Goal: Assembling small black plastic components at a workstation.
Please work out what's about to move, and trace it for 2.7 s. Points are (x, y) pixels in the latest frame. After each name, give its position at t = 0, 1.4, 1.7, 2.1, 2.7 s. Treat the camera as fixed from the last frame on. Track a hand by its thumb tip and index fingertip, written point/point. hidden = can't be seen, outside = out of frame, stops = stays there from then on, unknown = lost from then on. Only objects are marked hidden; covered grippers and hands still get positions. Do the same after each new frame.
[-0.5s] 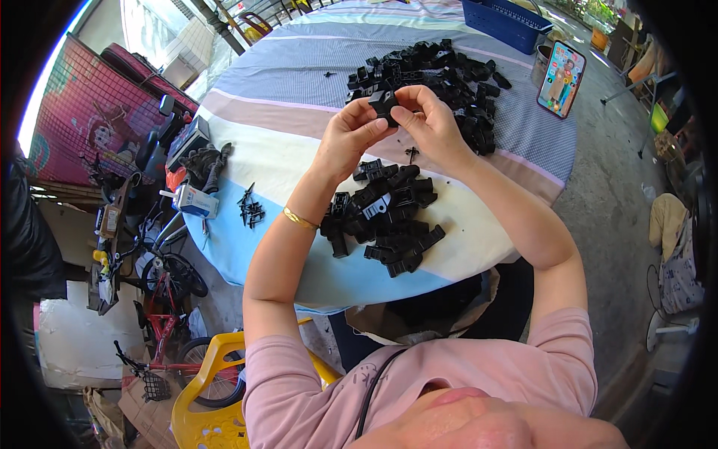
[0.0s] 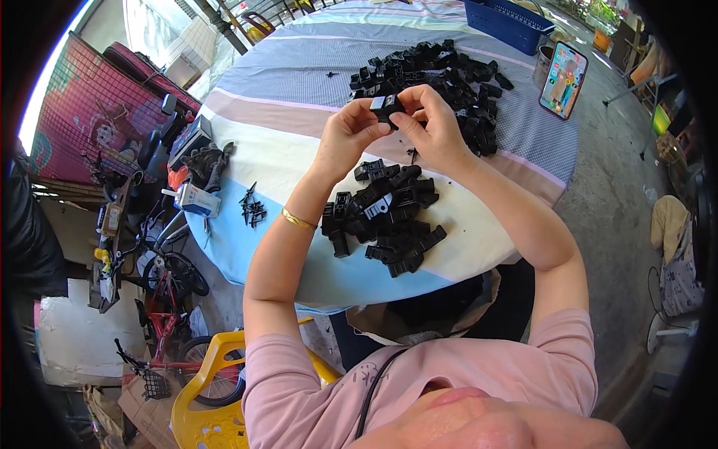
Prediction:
black plastic clip: (387, 109) (388, 176) (395, 168) stops
black plastic clip: hidden (357, 126) (356, 125) (375, 110) (388, 128)
left hand: (386, 128)/(381, 106) (392, 182)/(395, 163) (361, 122)/(348, 113) (362, 104)/(377, 111) (384, 117)/(394, 118)
right hand: (392, 117)/(398, 99) (408, 117)/(405, 102) (412, 106)/(409, 83) (408, 101)/(398, 81) (402, 119)/(391, 108)

